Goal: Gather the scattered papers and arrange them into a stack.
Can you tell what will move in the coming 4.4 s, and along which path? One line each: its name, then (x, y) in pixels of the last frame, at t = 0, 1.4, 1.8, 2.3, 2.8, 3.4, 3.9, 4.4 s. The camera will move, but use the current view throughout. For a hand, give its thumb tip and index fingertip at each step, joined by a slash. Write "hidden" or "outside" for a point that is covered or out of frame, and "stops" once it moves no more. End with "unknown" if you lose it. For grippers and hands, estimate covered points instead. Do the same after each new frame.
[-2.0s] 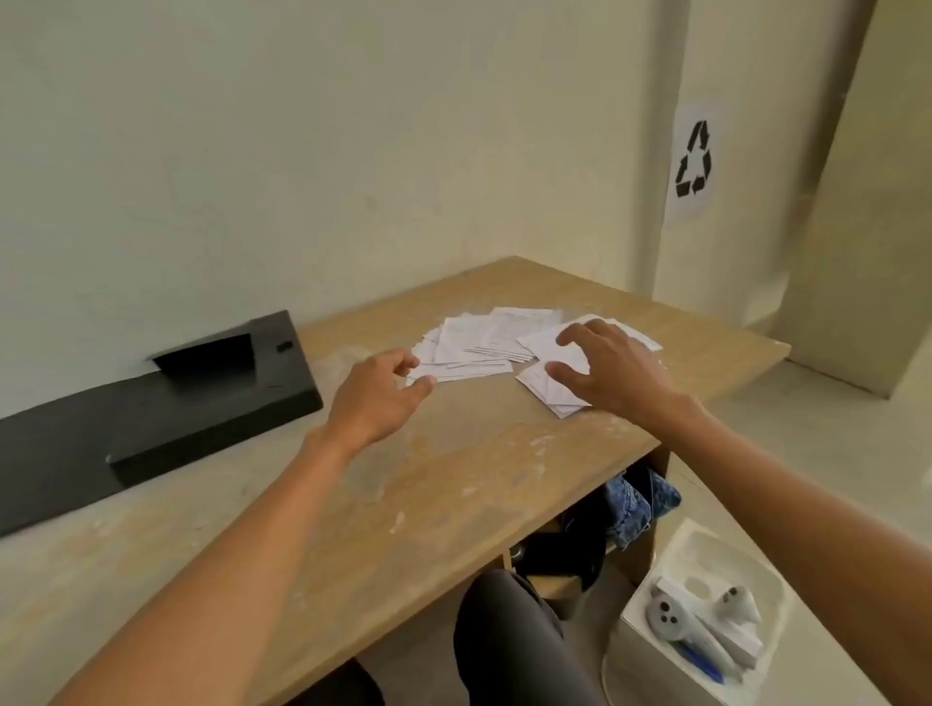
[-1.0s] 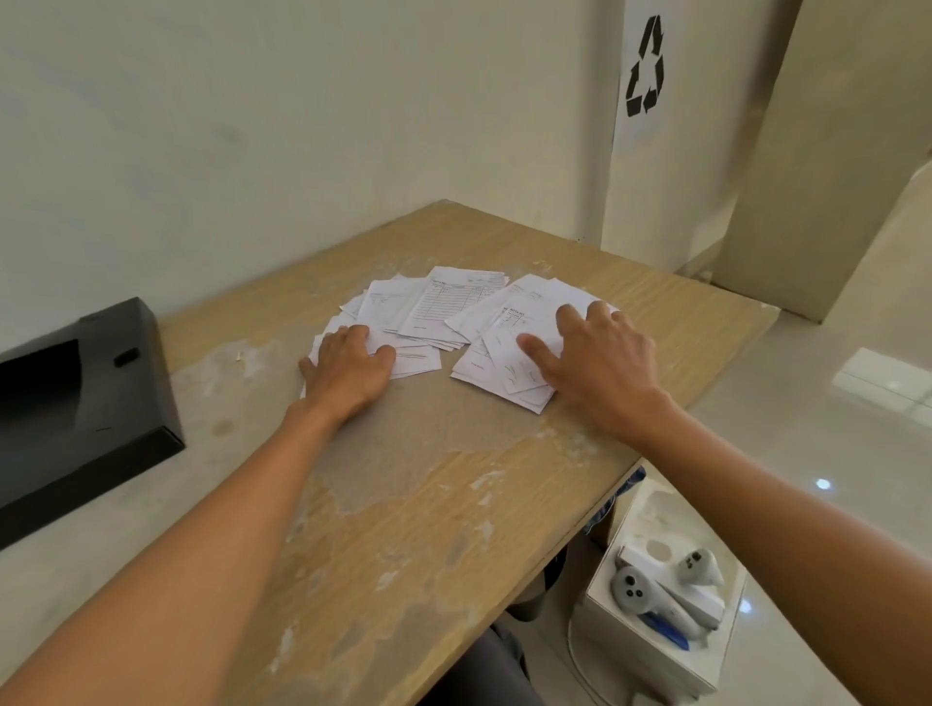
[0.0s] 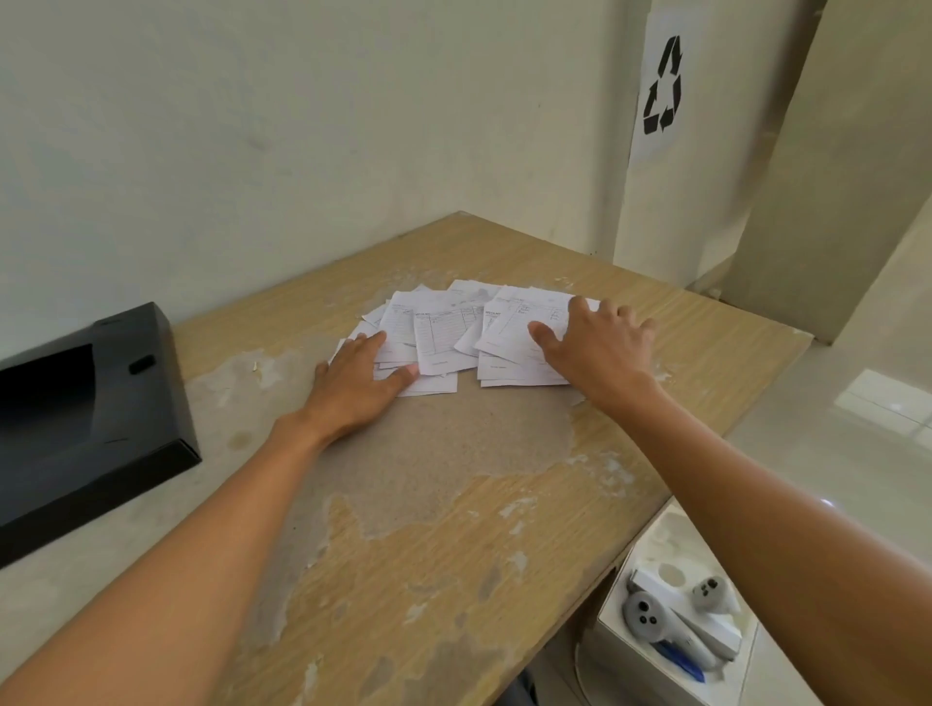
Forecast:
stack of white papers: (466, 335) (457, 332) (456, 331) (443, 329) (445, 324) (453, 325) stops
left hand: (411, 364)/(381, 332) (439, 323)/(433, 315) (443, 323)/(441, 299) (418, 337)/(369, 320) (394, 346)/(310, 345) (411, 349)/(368, 341) (413, 318)/(394, 320) (428, 296)/(399, 294)
right hand: (538, 324)/(579, 307) (493, 315)/(533, 301) (491, 309)/(535, 292) (497, 309)/(524, 297) (498, 309)/(518, 303) (499, 309)/(518, 305) (491, 304)/(511, 298) (481, 301)/(507, 284)

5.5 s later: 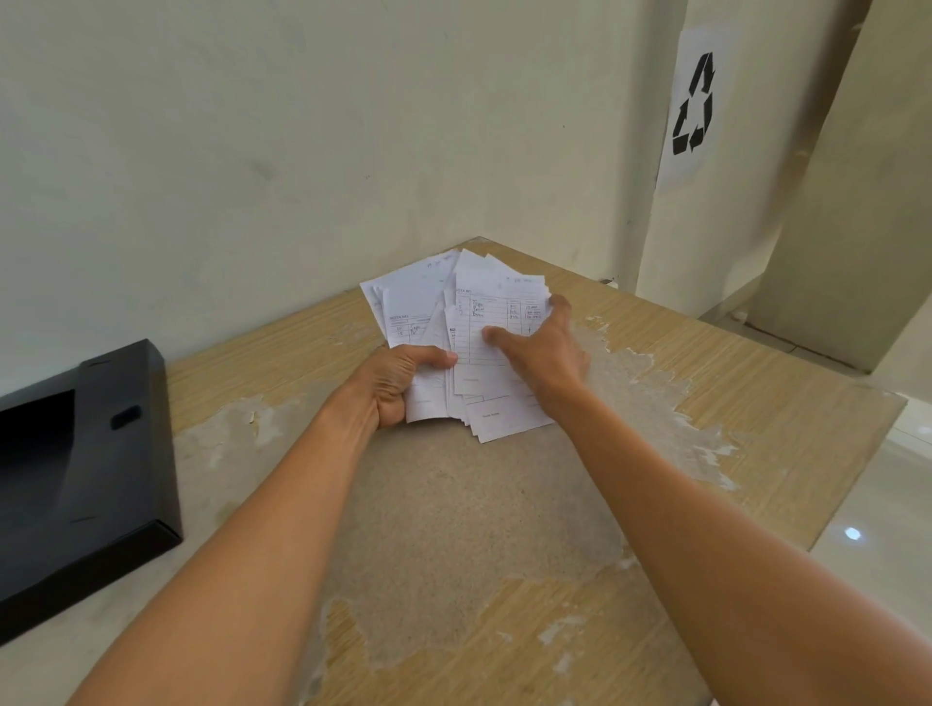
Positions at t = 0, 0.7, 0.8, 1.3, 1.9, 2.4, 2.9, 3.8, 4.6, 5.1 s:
stack of white papers: (466, 342) (464, 336) (461, 316) (449, 310) (444, 318) (447, 325) (454, 335) (443, 334) (407, 302) (399, 367)
left hand: (460, 368)/(465, 340) (437, 324)/(443, 302) (430, 310)/(437, 281) (426, 327)/(421, 285) (429, 355)/(416, 314) (426, 328)/(395, 296) (433, 315)/(400, 245) (429, 317)/(387, 256) (366, 283)/(353, 278) (366, 376)/(322, 323)
right hand: (490, 324)/(552, 292) (484, 316)/(535, 264) (481, 302)/(548, 256) (472, 324)/(472, 305) (455, 330)/(473, 296) (462, 303)/(489, 240) (459, 299)/(455, 227) (446, 341)/(460, 305) (465, 310)/(474, 296) (437, 356)/(462, 261)

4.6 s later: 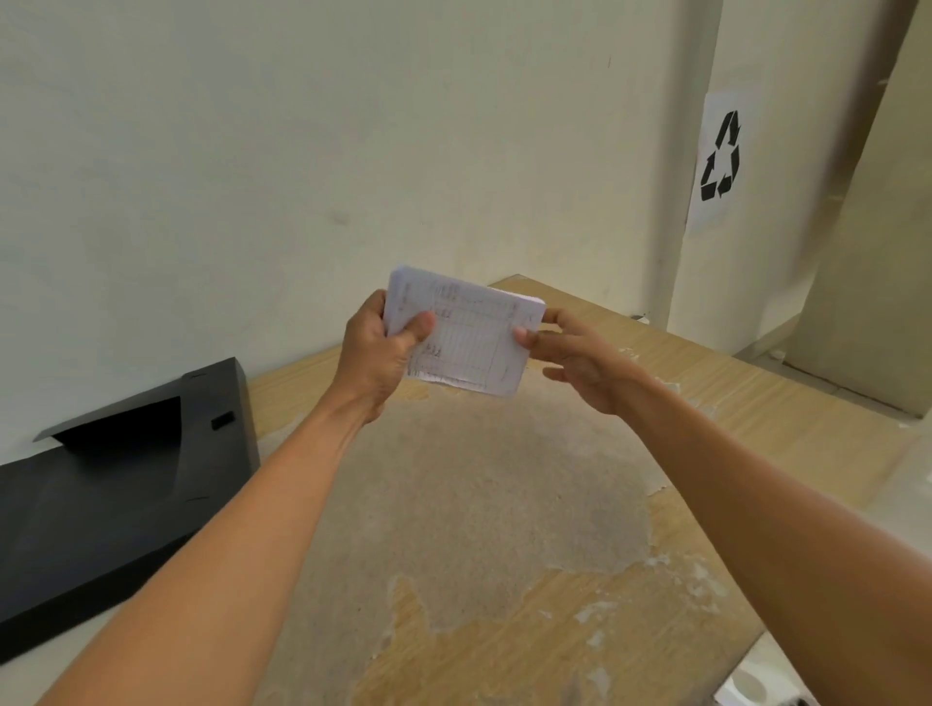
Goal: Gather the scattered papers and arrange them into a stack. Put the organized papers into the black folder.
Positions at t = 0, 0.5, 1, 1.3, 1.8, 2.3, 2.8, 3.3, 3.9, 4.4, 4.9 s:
stack of white papers: (463, 330) (453, 385) (461, 395) (463, 397) (460, 394) (467, 392) (462, 388) (457, 391) (444, 395) (407, 436) (239, 433)
left hand: (432, 314)/(421, 310) (425, 392)/(390, 346) (435, 394)/(415, 340) (430, 390)/(421, 339) (433, 385)/(404, 361) (443, 397)/(415, 366) (426, 402)/(402, 377) (425, 401)/(399, 377) (412, 402)/(396, 368) (378, 456)/(361, 421) (211, 428)/(241, 414)
right hand: (512, 338)/(519, 327) (487, 376)/(510, 297) (492, 377)/(485, 329) (486, 365)/(477, 321) (489, 371)/(505, 325) (498, 381)/(512, 319) (502, 391)/(512, 357) (498, 380)/(499, 327) (447, 373)/(465, 348) (415, 404)/(423, 395) (265, 427)/(278, 422)

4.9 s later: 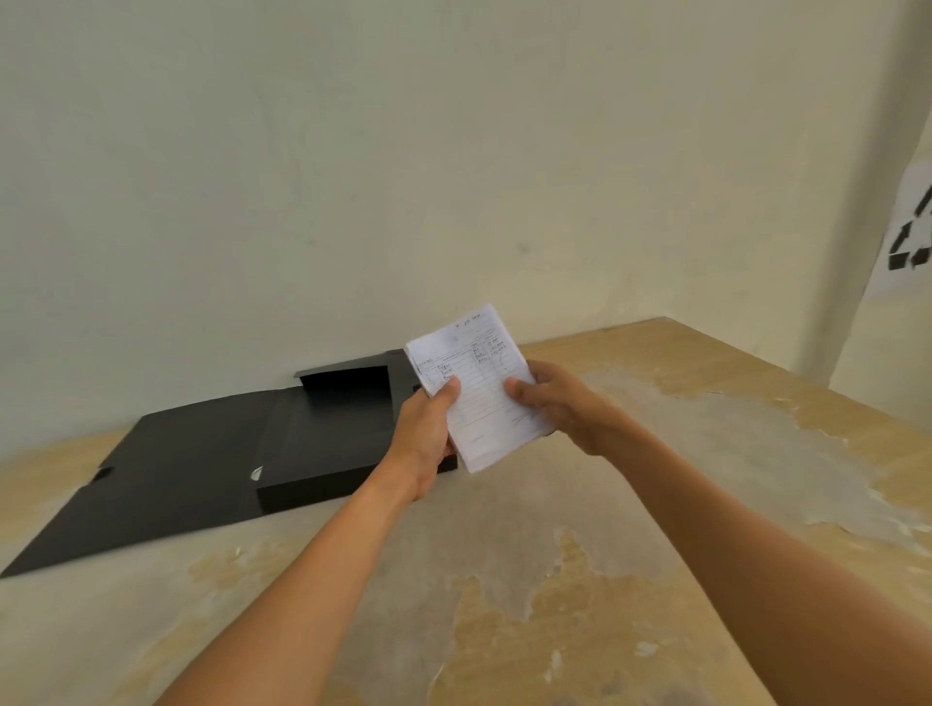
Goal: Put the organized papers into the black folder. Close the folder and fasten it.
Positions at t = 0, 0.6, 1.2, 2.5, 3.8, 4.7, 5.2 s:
stack of white papers: (479, 386) (313, 399) (328, 406) (384, 427) (373, 414) hidden hidden
black box folder: (328, 437) (328, 437) (328, 437) (328, 437) (330, 433) (354, 406) (361, 422)
left hand: (458, 380)/(473, 376) (287, 385)/(296, 379) (303, 401)/(309, 402) (388, 391)/(379, 393) (66, 482)/outside (404, 397)/(404, 380) (442, 420)/(436, 431)
right hand: (500, 385)/(493, 388) (386, 436)/(415, 393) (387, 463)/(406, 417) (389, 468)/(409, 418) (395, 458)/(414, 418) (410, 459)/(448, 412) (426, 460)/(454, 424)

